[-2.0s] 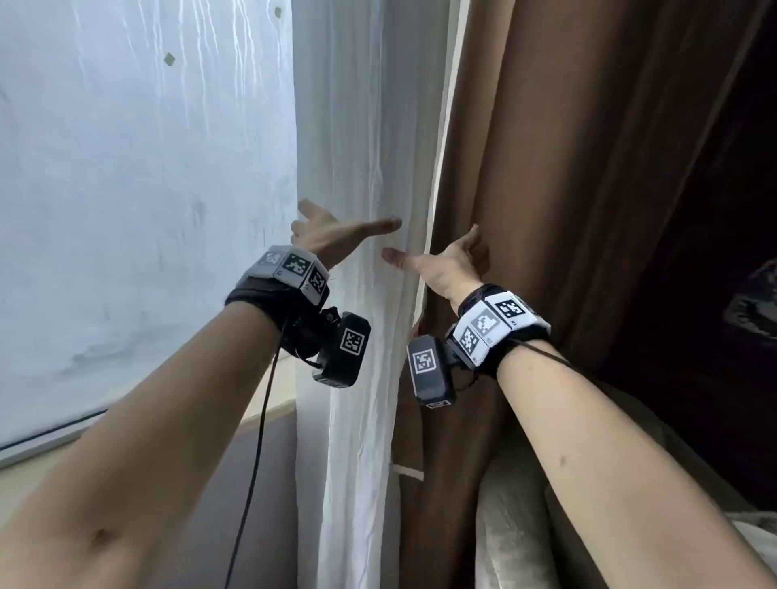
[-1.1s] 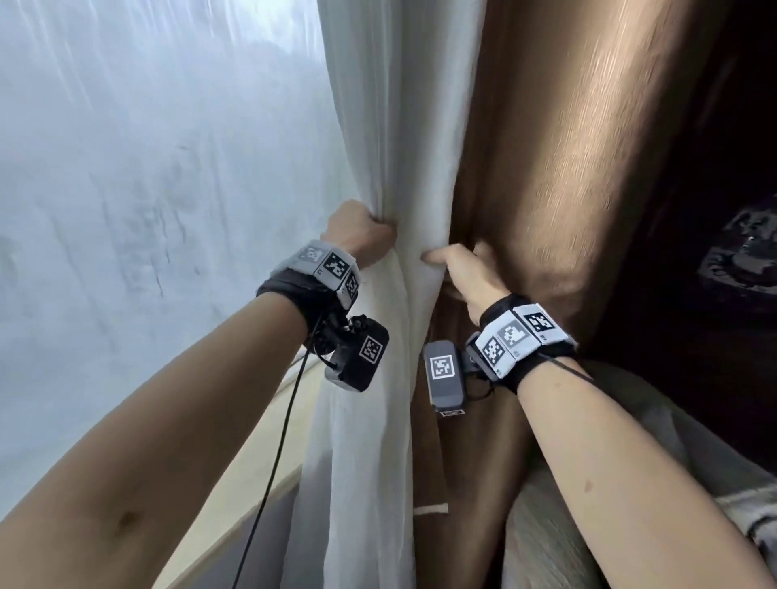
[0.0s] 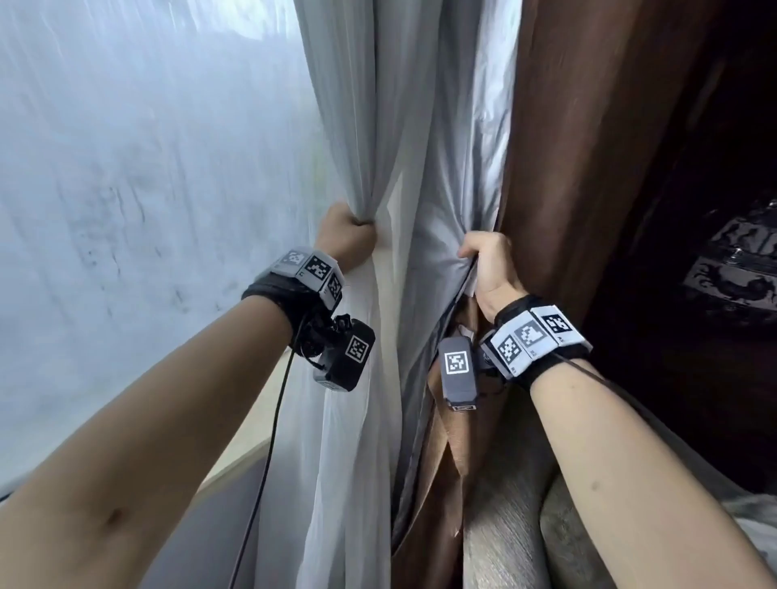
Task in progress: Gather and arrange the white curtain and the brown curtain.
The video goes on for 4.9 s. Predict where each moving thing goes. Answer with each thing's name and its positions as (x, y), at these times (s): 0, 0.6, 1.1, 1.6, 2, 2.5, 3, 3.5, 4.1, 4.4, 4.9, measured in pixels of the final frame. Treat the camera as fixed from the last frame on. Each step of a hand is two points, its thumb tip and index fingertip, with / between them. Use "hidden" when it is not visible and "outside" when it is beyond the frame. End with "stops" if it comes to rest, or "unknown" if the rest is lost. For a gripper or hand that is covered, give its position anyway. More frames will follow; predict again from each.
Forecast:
white sheer curtain: (370, 285) (373, 278) (375, 288) (390, 304) (413, 289) (446, 286) (439, 281) (439, 270) (461, 271) (462, 271) (454, 290)
brown curtain: (552, 231) (519, 234) (503, 251) (509, 255) (518, 240) (555, 240) (545, 247) (533, 245) (556, 249) (551, 253) (550, 254)
left hand: (367, 226)/(372, 237) (441, 239)/(406, 239) (401, 271)/(400, 249) (409, 286)/(412, 265) (436, 268)/(431, 248) (470, 263)/(469, 242) (462, 261)/(460, 235) (463, 256)/(463, 237) (474, 260)/(486, 255) (481, 258)/(488, 245) (471, 277)/(479, 262)
right hand: (449, 248)/(466, 247) (412, 267)/(408, 255) (399, 258)/(423, 268) (421, 257)/(439, 266) (439, 248)/(467, 268) (494, 254)/(516, 265) (485, 254)/(493, 260) (471, 254)/(482, 259) (486, 263)/(495, 260) (488, 255)/(503, 257) (474, 275)/(484, 271)

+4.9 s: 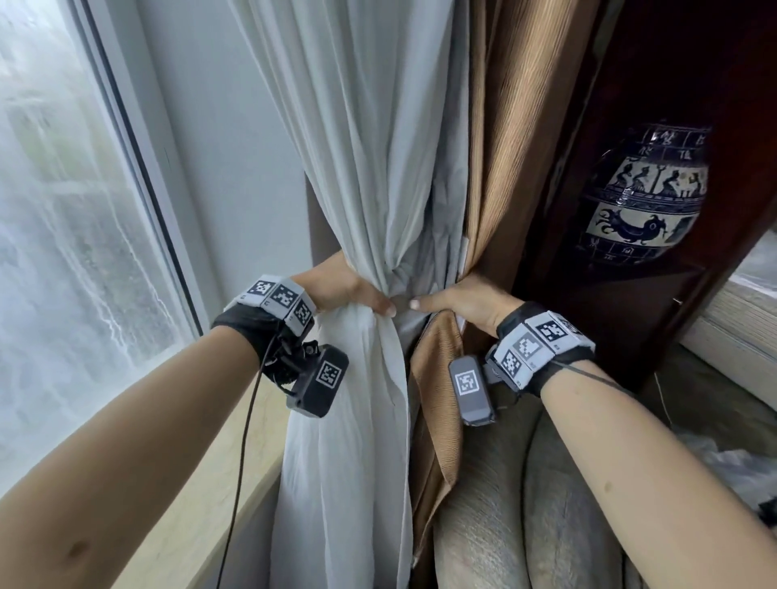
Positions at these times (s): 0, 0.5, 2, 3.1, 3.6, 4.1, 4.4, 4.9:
white sheer curtain: (370, 328) (369, 324) (383, 290) (412, 331) (388, 328) (384, 306) (388, 305) (382, 309)
brown curtain: (492, 249) (490, 250) (489, 233) (504, 250) (467, 267) (455, 259) (475, 247) (469, 246)
left hand: (395, 316)/(402, 284) (390, 311)/(397, 282) (405, 277)/(413, 249) (455, 305)/(424, 264) (406, 284)/(396, 270) (398, 278)/(398, 269) (401, 282)/(402, 270) (397, 291)/(404, 280)
right hand: (397, 305)/(406, 285) (402, 313)/(398, 297) (409, 279)/(417, 261) (427, 299)/(430, 283) (388, 351)/(394, 316) (380, 316)/(394, 291) (402, 303)/(407, 283) (401, 301)/(404, 278)

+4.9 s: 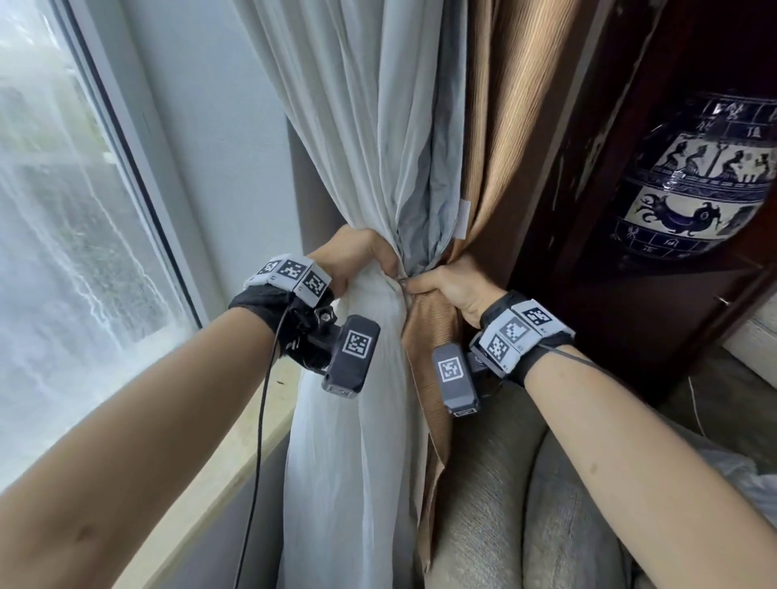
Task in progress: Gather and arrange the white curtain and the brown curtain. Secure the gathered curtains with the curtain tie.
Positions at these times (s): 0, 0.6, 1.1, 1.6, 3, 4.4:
brown curtain: (480, 231) (488, 226) (487, 228) (488, 223) (483, 223) (450, 225)
left hand: (392, 279)/(401, 267) (406, 285)/(412, 265) (397, 285)/(414, 270) (402, 283)/(412, 269) (402, 279)/(413, 257) (440, 261)/(394, 220)

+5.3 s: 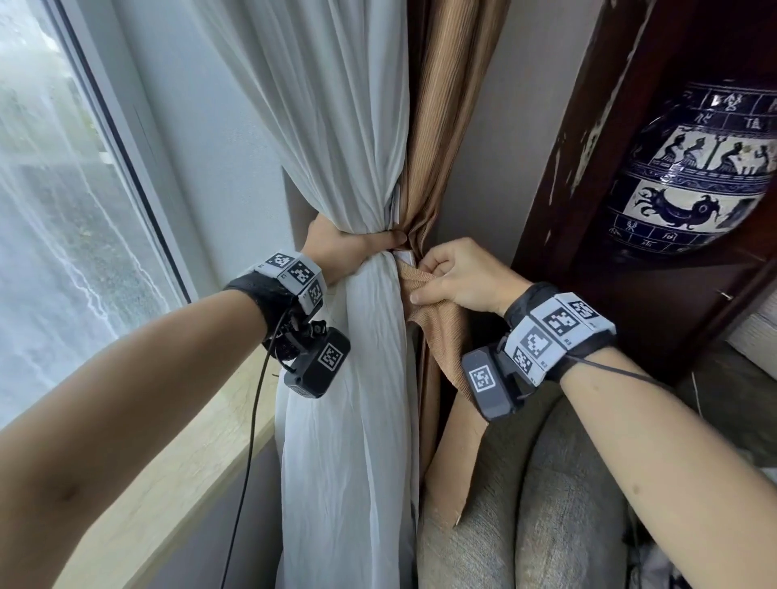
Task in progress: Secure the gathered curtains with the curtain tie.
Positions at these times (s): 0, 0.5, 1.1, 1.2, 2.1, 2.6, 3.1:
white sheer curtain: (370, 298) (343, 308) (363, 300) (362, 300) (324, 312) (356, 226) (347, 235)
brown fabric curtain tie: (456, 383) (402, 361) (433, 348) (433, 342) (381, 382) (350, 401) (341, 410)
left hand: (406, 235)/(377, 205) (407, 231)/(379, 212) (411, 234)/(383, 203) (412, 232)/(381, 202) (402, 243)/(390, 225) (391, 252)/(384, 230) (379, 293)/(339, 235)
right hand: (412, 301)/(418, 284) (379, 275)/(365, 285) (410, 281)/(422, 258) (402, 274)/(426, 256) (355, 273)/(370, 234) (351, 268)/(367, 236) (350, 266)/(350, 265)

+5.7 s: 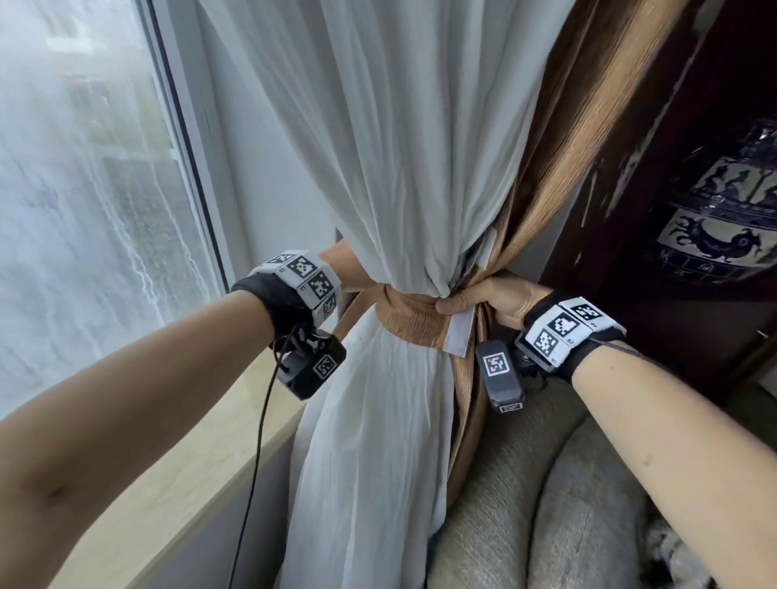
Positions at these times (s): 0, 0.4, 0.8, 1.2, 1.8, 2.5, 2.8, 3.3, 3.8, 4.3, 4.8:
white sheer curtain: (413, 267) (402, 266) (399, 268) (391, 233) (393, 218) (391, 216) (396, 219) (397, 235) (396, 247) (391, 240) (390, 236)
brown curtain: (512, 237) (493, 240) (487, 243) (470, 239) (457, 236) (457, 230) (457, 227) (465, 231) (461, 237) (456, 240) (444, 237)
brown fabric curtain tie: (413, 319) (403, 313) (398, 312) (392, 306) (393, 303) (491, 329) (470, 343) (447, 330) (436, 316) (423, 306) (425, 300)
right hand: (436, 312)/(418, 282) (424, 308)/(404, 284) (417, 303)/(402, 272) (397, 285)/(404, 250) (414, 290)/(412, 276) (463, 266)/(491, 290) (439, 279)/(469, 296) (432, 285)/(438, 294) (432, 293)/(442, 289) (429, 270)/(472, 257) (452, 323)/(414, 288)

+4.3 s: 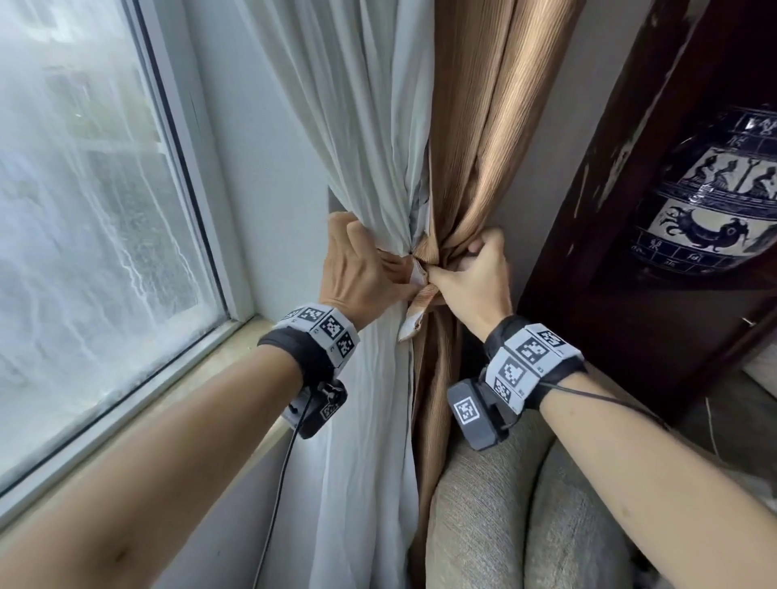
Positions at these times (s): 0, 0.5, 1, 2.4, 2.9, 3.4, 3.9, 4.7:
white sheer curtain: (386, 231) (384, 227) (367, 340) (361, 314) (367, 312) (364, 311) (366, 310) (354, 324)
brown curtain: (452, 231) (440, 228) (440, 228) (442, 232) (440, 217) stops
brown fabric curtain tie: (419, 298) (420, 292) (404, 284) (397, 286) (392, 274) (391, 275) (391, 269) (381, 278)
left hand: (421, 274)/(372, 237) (415, 269)/(358, 216) (393, 258)/(407, 247) (409, 238)/(403, 216) (385, 222)/(386, 219) (411, 235)/(388, 222) (390, 250)/(387, 223) (392, 247)/(388, 236)
right hand: (424, 262)/(468, 248) (448, 315)/(410, 280) (403, 286)/(407, 273) (399, 280)/(393, 273) (401, 260)/(405, 262) (392, 259)/(402, 261) (388, 298)/(416, 252) (408, 238)/(408, 276)

